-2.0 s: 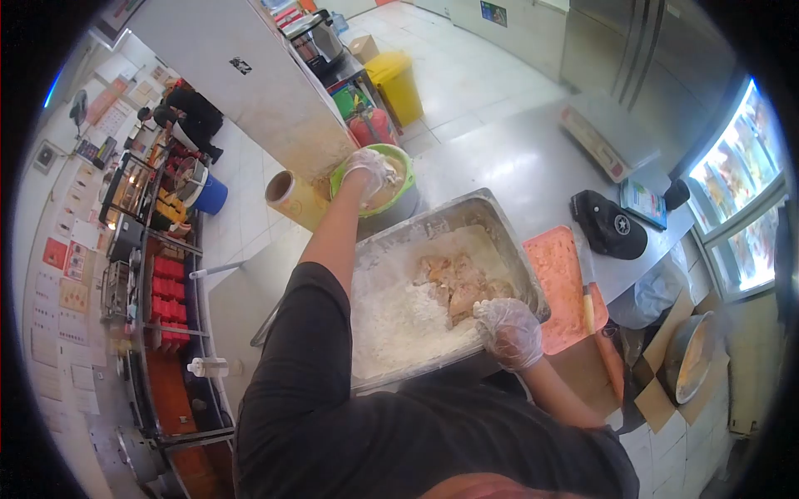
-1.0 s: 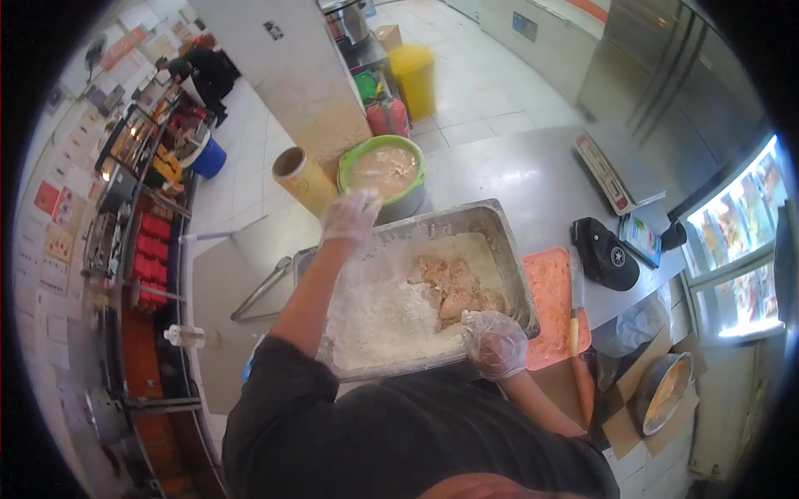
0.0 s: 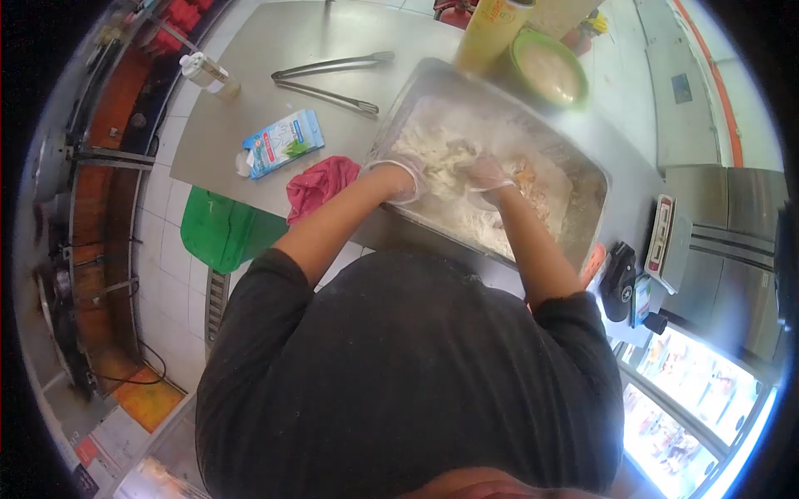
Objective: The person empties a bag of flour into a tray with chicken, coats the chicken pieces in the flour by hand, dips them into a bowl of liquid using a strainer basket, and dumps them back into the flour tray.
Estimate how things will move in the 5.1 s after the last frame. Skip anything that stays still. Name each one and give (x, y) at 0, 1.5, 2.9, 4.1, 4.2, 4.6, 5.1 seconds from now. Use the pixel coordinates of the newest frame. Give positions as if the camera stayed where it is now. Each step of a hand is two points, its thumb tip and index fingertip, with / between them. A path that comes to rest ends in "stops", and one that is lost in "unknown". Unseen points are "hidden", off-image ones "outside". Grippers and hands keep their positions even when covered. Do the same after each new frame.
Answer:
chicken piece: (457, 162) (472, 145) (442, 139) (480, 150) (480, 148) (522, 127) (544, 57)
left hand: (419, 190)/(413, 182) (433, 116)/(433, 116) (422, 107)/(432, 110) (424, 112)/(432, 116) (424, 113)/(431, 115) (429, 113)/(435, 115) (432, 120)/(435, 123)
right hand: (459, 170)/(455, 154) (478, 151)/(483, 157) (441, 128)/(449, 124) (484, 157)/(485, 155) (485, 151)/(489, 154) (523, 125)/(519, 119) (557, 48)/(557, 50)

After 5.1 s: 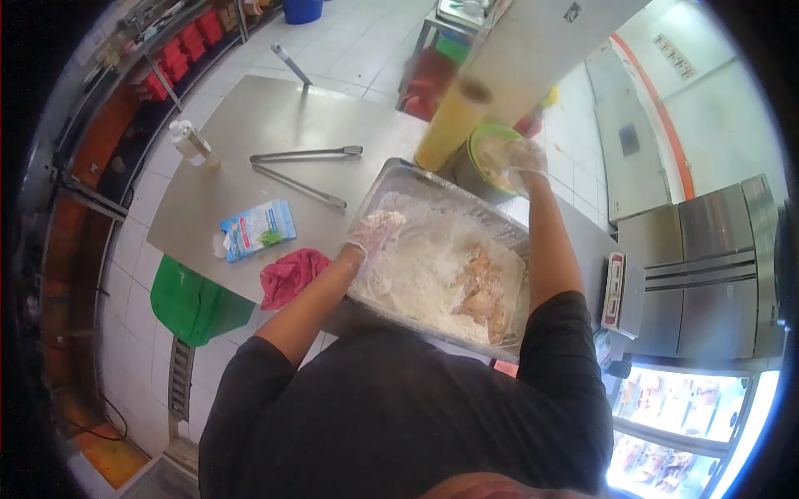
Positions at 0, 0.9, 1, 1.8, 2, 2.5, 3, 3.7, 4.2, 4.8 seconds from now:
chicken piece: hidden hidden hidden (389, 285) (426, 269) (426, 239) (445, 236) (446, 219) (451, 242) (432, 290)
left hand: (397, 221)/(399, 222) (393, 225)/(393, 225) (392, 225)/(392, 225) (403, 207)/(401, 205) (400, 217)/(395, 211) (416, 241)/(424, 251) (442, 233)/(454, 246) (434, 218)/(453, 231) (418, 213)/(440, 228) (423, 221)/(428, 216)
right hand: (509, 143)/(510, 144) (503, 169)/(499, 164) (503, 169)/(499, 164) (388, 296)/(384, 283) (426, 286)/(425, 282) (416, 253)/(418, 231) (432, 233)/(423, 226) (456, 216)/(436, 220) (448, 243)/(445, 236) (418, 284)/(424, 284)

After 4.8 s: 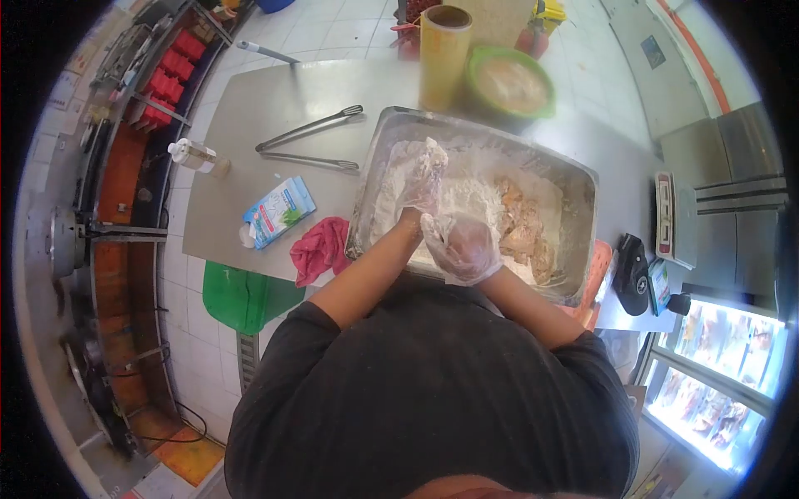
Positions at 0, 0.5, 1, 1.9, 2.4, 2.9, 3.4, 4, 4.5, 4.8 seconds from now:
green plastic strainer basket: (512, 85) (512, 85) (512, 85) (510, 80) (511, 77) (510, 80) (510, 77) (526, 71) (537, 62) (532, 60)
chicken piece: (442, 237) (430, 238) (498, 166) hidden hidden hidden hidden hidden hidden hidden
left hand: (428, 164)/(436, 158) (446, 172)/(451, 164) (426, 178)/(426, 162) (419, 193)/(427, 173) (418, 194)/(425, 178) (421, 198)/(431, 182) (419, 199)/(429, 182) (429, 185)/(439, 171) (508, 97)/(506, 92) (502, 98)/(499, 97)
right hand: (423, 233)/(434, 231) (424, 241)/(427, 231) (490, 172)/(489, 158) (551, 104)/(551, 122) (560, 90)/(552, 105) (544, 95)/(545, 113) (538, 98)/(536, 101) (556, 97)/(559, 89) (569, 76)/(569, 77) (569, 76)/(568, 77)

